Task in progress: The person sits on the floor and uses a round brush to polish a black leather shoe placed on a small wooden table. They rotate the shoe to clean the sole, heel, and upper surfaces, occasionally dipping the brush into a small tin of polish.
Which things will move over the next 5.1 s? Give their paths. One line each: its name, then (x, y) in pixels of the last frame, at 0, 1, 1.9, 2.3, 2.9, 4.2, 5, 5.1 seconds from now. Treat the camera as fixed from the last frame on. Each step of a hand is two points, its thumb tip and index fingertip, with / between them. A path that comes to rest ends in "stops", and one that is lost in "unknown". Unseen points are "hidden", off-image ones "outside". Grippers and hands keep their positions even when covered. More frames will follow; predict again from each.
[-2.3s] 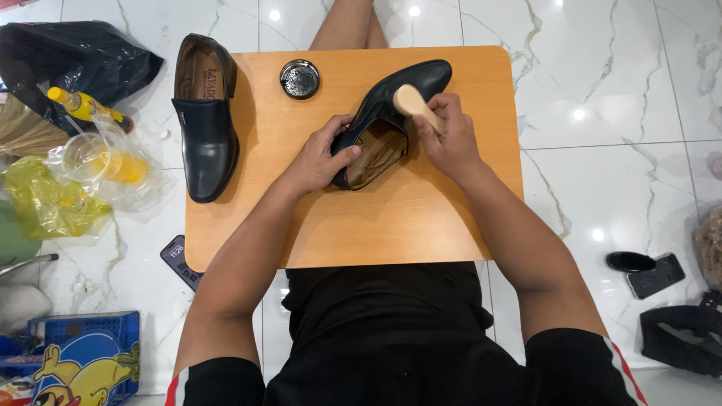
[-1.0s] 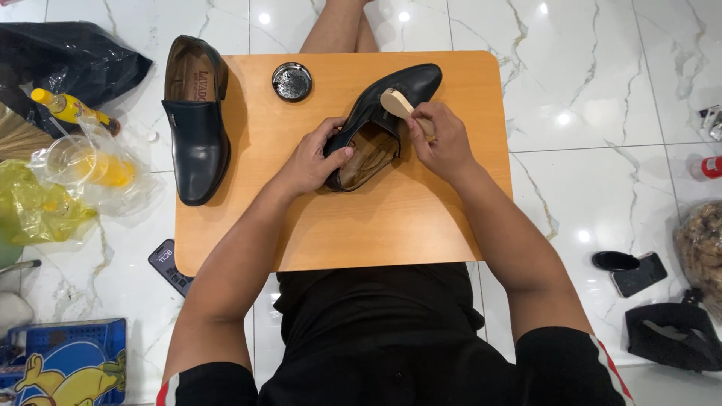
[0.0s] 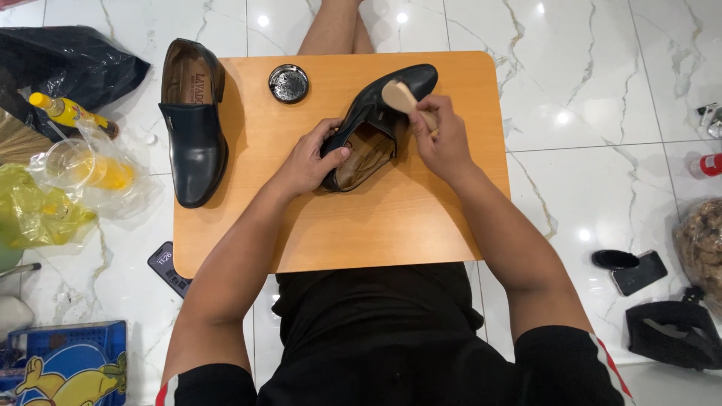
round wooden-handled brush: (405, 103) (397, 111) (392, 112) (406, 108) (404, 106) (408, 94) (434, 70) (427, 82)
left hand: (349, 152)/(348, 127) (349, 151)/(348, 126) (345, 150)/(345, 127) (342, 151)/(345, 128) (337, 139)/(342, 121) stops
right hand: (413, 113)/(420, 108) (400, 121)/(395, 105) (399, 120)/(398, 99) (411, 118)/(411, 93) (411, 121)/(410, 100) (413, 111)/(412, 88) (434, 83)/(442, 69) (427, 98)/(437, 77)

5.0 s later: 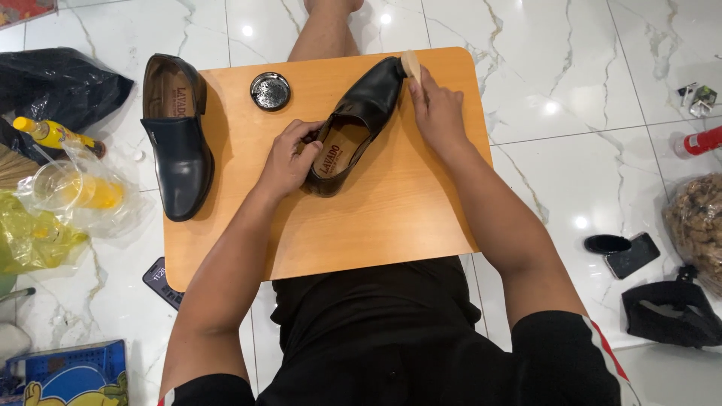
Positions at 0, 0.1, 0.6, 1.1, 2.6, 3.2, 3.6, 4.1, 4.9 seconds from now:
round wooden-handled brush: (412, 70) (406, 81) (380, 120) (399, 92) (408, 58) (403, 74) (380, 95) (371, 109) (376, 113)
right hand: (412, 82)/(420, 69) (407, 97)/(416, 76) (386, 136)/(372, 104) (406, 115)/(405, 78) (410, 74)/(415, 55) (403, 91)/(414, 64) (385, 112)/(387, 80) (384, 121)/(371, 98) (387, 129)/(373, 101)

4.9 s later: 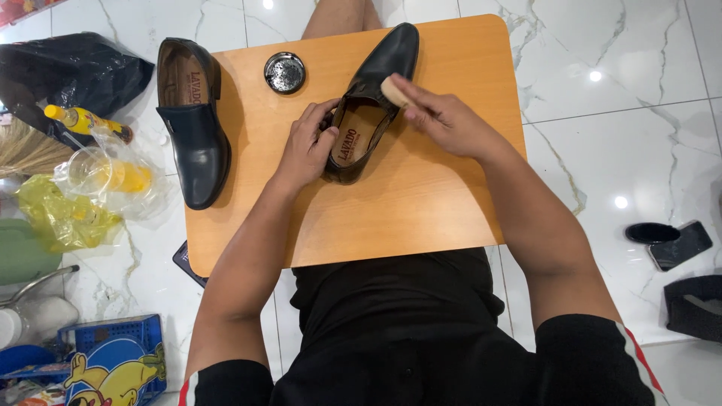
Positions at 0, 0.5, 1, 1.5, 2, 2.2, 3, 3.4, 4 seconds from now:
black leather shoe: (370, 105) (366, 104) (364, 103) (360, 103) (366, 101) (366, 92) (361, 93) (364, 96) (362, 100)
round wooden-handled brush: (397, 94) (402, 90) (411, 91) (404, 93) (397, 109) (406, 84) (352, 152) (344, 170) (354, 171)
left hand: (334, 129)/(344, 97) (332, 127)/(338, 100) (326, 123)/(335, 98) (323, 124)/(333, 99) (317, 126)/(341, 104) (315, 128)/(339, 105) (313, 132)/(333, 108) stops
right hand: (410, 112)/(394, 80) (403, 121)/(409, 61) (405, 114)/(412, 69) (399, 115)/(401, 73) (389, 132)/(392, 84) (396, 103)/(406, 57) (354, 159)/(343, 128) (354, 179)/(334, 155) (372, 162)/(339, 166)

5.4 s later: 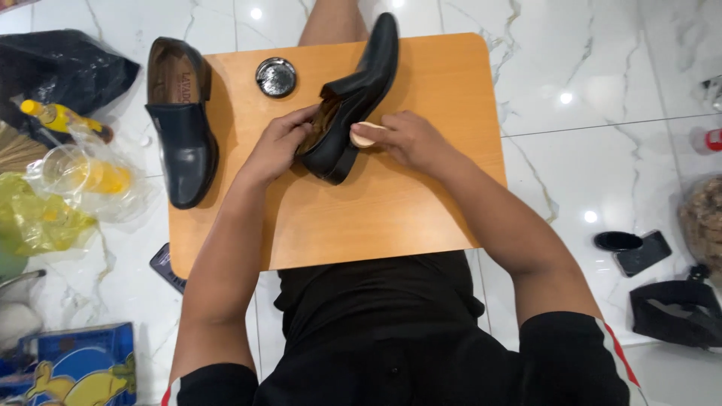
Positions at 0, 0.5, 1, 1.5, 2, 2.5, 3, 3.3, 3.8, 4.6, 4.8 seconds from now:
black leather shoe: (354, 103) (364, 103) (352, 106) (353, 98) (360, 126) (363, 112) (362, 113) (364, 113) (367, 115) (379, 108) (379, 107)
round wooden-handled brush: (364, 135) (355, 150) (381, 106) (356, 127) (385, 95) (357, 134) (374, 110) (380, 118) (361, 152) (366, 147) (366, 146)
left hand: (306, 132)/(321, 110) (351, 161)/(333, 107) (331, 137)/(327, 128) (320, 119)/(321, 118) (320, 122)/(322, 131) (318, 117)/(322, 126) (319, 118)/(324, 125) (318, 121)/(326, 127) (324, 121)/(328, 129) (335, 117)/(336, 126) (336, 116)/(337, 126)
right hand: (376, 141)/(354, 130) (365, 158)/(341, 146) (388, 120)/(378, 97) (363, 146)/(356, 131) (392, 112)/(383, 81) (365, 150)/(356, 115) (379, 130)/(384, 92) (386, 137)/(388, 103) (350, 169)/(364, 141) (358, 162)/(370, 139) (355, 161)/(369, 140)

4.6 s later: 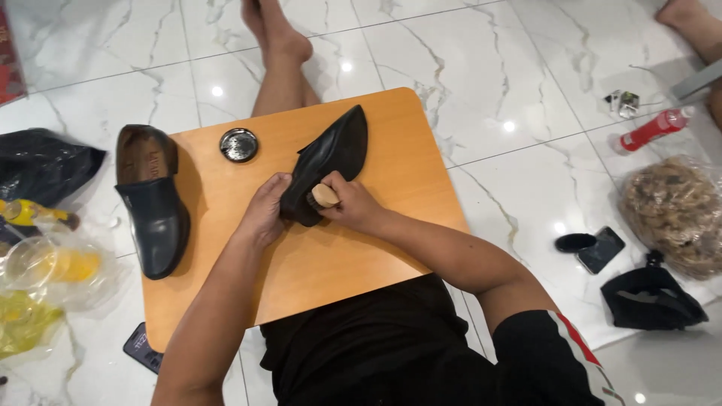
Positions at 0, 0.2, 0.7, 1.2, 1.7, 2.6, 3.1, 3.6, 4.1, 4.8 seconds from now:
black leather shoe: (329, 161) (329, 161) (327, 160) (323, 161) (320, 157) (306, 164) (308, 166) (307, 167) (305, 160) (299, 157)
round wooden-handled brush: (324, 196) (324, 196) (322, 193) (322, 192) (323, 196) (341, 151) (322, 163) (316, 179) (317, 182) (345, 147)
left hand: (292, 174)/(293, 182) (293, 174)/(294, 182) (290, 173)/(292, 181) (287, 172)/(288, 178) (272, 173)/(281, 180) (298, 195)/(280, 164) (288, 191)/(285, 166) (277, 192)/(279, 167) (256, 181)/(272, 163) (254, 176)/(270, 160)
right hand: (318, 211)/(326, 190) (316, 211)/(325, 190) (315, 210)/(324, 188) (314, 208)/(323, 187) (315, 211)/(324, 190) (343, 161)/(343, 136) (327, 179)/(327, 148) (321, 188)/(318, 167) (323, 194)/(321, 171) (346, 158)/(352, 141)

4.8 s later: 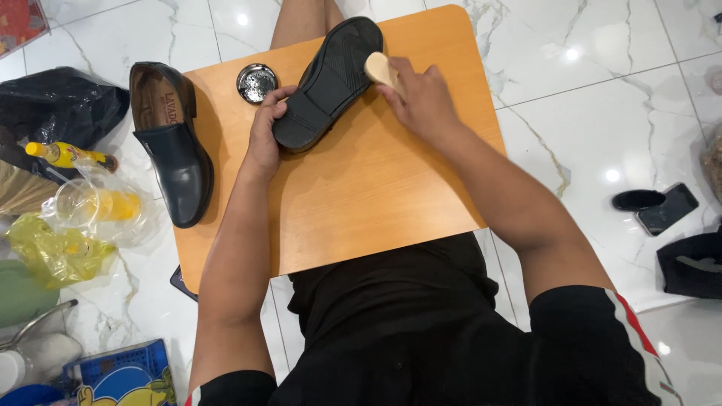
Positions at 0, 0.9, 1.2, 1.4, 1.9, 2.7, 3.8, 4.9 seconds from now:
black leather shoe: (328, 85) (331, 107) (334, 114) (338, 112) (339, 102) (364, 102) (359, 93) (339, 110)
round wooden-handled brush: (381, 71) (388, 66) (351, 105) (380, 51) (365, 79) (379, 80) (406, 32) (369, 68)
left hand: (279, 108)/(296, 89) (295, 130)/(304, 103) (304, 137)/(310, 106) (320, 152)/(310, 108) (336, 157)/(319, 106) (352, 157)/(348, 111) (341, 151)/(334, 109) (295, 131)/(306, 112)
right hand: (382, 86)/(390, 63) (386, 81)/(394, 63) (357, 124)/(353, 91) (390, 66)/(384, 43) (373, 100)/(369, 63) (396, 97)/(388, 68) (412, 59)/(419, 35) (380, 87)/(374, 86)

